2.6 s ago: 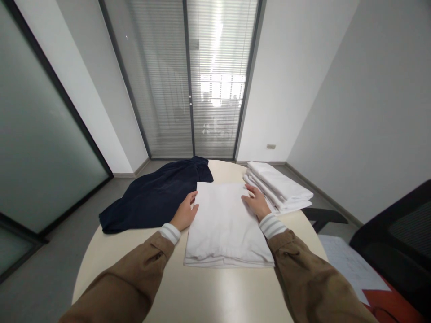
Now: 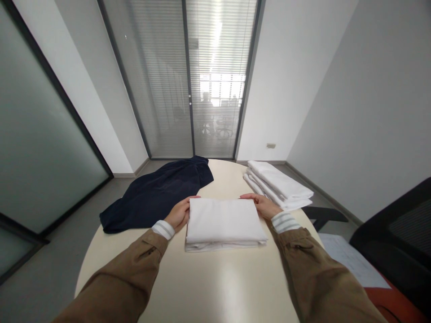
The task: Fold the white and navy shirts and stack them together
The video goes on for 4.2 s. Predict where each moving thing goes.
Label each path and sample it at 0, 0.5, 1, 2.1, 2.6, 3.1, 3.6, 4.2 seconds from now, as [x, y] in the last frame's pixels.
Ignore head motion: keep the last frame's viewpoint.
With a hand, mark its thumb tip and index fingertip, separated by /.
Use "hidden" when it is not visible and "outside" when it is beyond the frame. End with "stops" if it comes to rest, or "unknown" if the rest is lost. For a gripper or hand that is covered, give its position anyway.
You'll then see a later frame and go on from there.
white folded shirt: [224, 223] [221, 220] [215, 218] [219, 218] [224, 220] stops
left hand: [197, 202]/[199, 197] [196, 199]/[196, 194] [192, 196]/[192, 192] [194, 198]/[192, 192] [219, 240]/[227, 217] [217, 231]/[215, 207] [217, 233]/[213, 207] [212, 226]/[205, 205]

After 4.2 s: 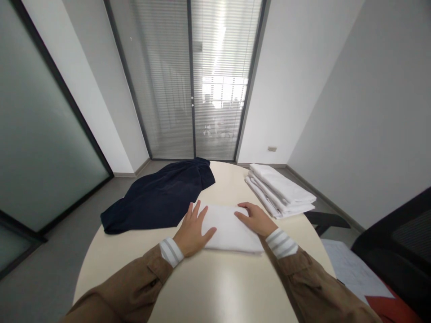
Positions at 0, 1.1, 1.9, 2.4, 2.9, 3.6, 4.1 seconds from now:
white folded shirt: [226, 227] [221, 212] [277, 159] [280, 169] [282, 176] stops
navy polo shirt: [158, 196] [158, 196] [158, 196] [158, 196] [158, 196] [158, 196] [180, 208]
left hand: [214, 229]/[207, 208] [196, 201]/[195, 195] [192, 202]/[196, 201] [196, 204]/[197, 202] [194, 213]/[192, 199] [196, 218]/[196, 207] [206, 224]/[209, 226]
right hand: [236, 213]/[237, 206] [240, 212]/[237, 204] [292, 171]/[297, 163] unknown

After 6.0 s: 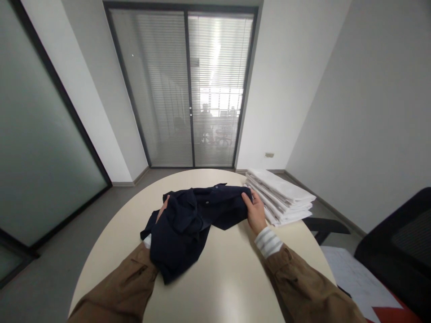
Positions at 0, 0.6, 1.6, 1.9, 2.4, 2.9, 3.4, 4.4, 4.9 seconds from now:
navy polo shirt: [193, 222] [197, 219] [199, 219] [204, 216] [197, 227] [199, 228] [203, 217] [207, 236] [212, 241]
right hand: [241, 195]/[242, 188] [242, 196]/[241, 189] [227, 224]/[223, 224] [242, 204]/[242, 207] [209, 249]/[204, 258] [219, 225]/[217, 226] [247, 201]/[246, 207] [234, 219]/[239, 223] [253, 222]/[251, 225]

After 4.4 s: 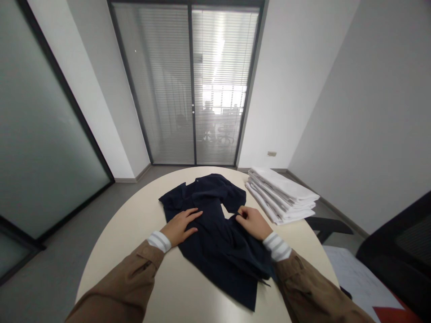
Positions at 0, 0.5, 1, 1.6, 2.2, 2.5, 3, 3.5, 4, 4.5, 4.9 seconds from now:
navy polo shirt: [212, 233] [217, 238] [214, 240] [215, 241] [218, 241] [220, 243] [219, 244] [217, 244] [218, 245] [222, 246] [221, 246]
left hand: [196, 228]/[203, 213] [190, 214]/[191, 211] [188, 226]/[194, 216] [204, 233]/[206, 213] [206, 249]/[213, 228] [204, 263]/[214, 236] [199, 224]/[203, 219] [180, 207]/[186, 200] [176, 207]/[186, 195] [203, 230]/[210, 227] [193, 215]/[195, 204]
right hand: [238, 217]/[242, 221] [258, 221]/[255, 224] [242, 243]/[237, 228] [232, 220]/[233, 219] [241, 204]/[240, 211] [240, 220]/[236, 201] [241, 227]/[235, 216] [239, 218]/[241, 223] [241, 213]/[240, 213] [240, 220]/[233, 210] [240, 221]/[234, 213]

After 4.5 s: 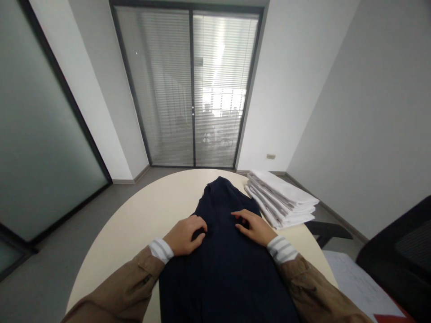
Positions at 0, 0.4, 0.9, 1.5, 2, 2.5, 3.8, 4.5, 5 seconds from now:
navy polo shirt: [220, 252] [219, 252] [218, 252] [222, 255] [222, 259] [220, 253] [214, 248] [211, 247] [210, 247]
left hand: [201, 236]/[208, 233] [190, 219]/[193, 208] [188, 206]/[193, 199] [208, 247]/[202, 249] [210, 250]/[206, 258] [189, 208]/[190, 207] [182, 202]/[182, 193] [162, 200]/[163, 197] [180, 223]/[187, 211]
right hand: [238, 225]/[232, 215] [238, 226]/[232, 217] [238, 226]/[232, 216] [238, 223]/[234, 202] [239, 222]/[235, 212] [235, 226]/[239, 198] [233, 233]/[235, 207] [232, 232]/[239, 203] [231, 226]/[233, 206]

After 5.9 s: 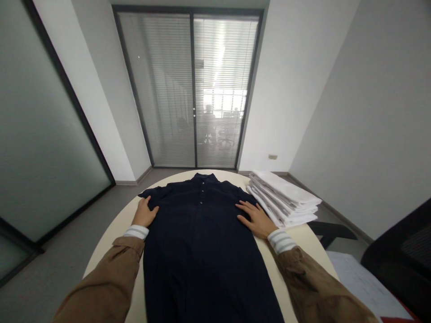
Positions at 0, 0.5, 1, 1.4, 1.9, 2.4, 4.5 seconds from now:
navy polo shirt: [204, 245] [205, 245] [204, 241] [203, 238] [202, 236] [201, 236] [206, 238]
left hand: [156, 207]/[152, 197] [151, 196]/[145, 195] [148, 191]/[145, 189] [151, 191]/[142, 192] [142, 189]/[140, 188] [142, 185]/[144, 184] [210, 237]/[213, 217]

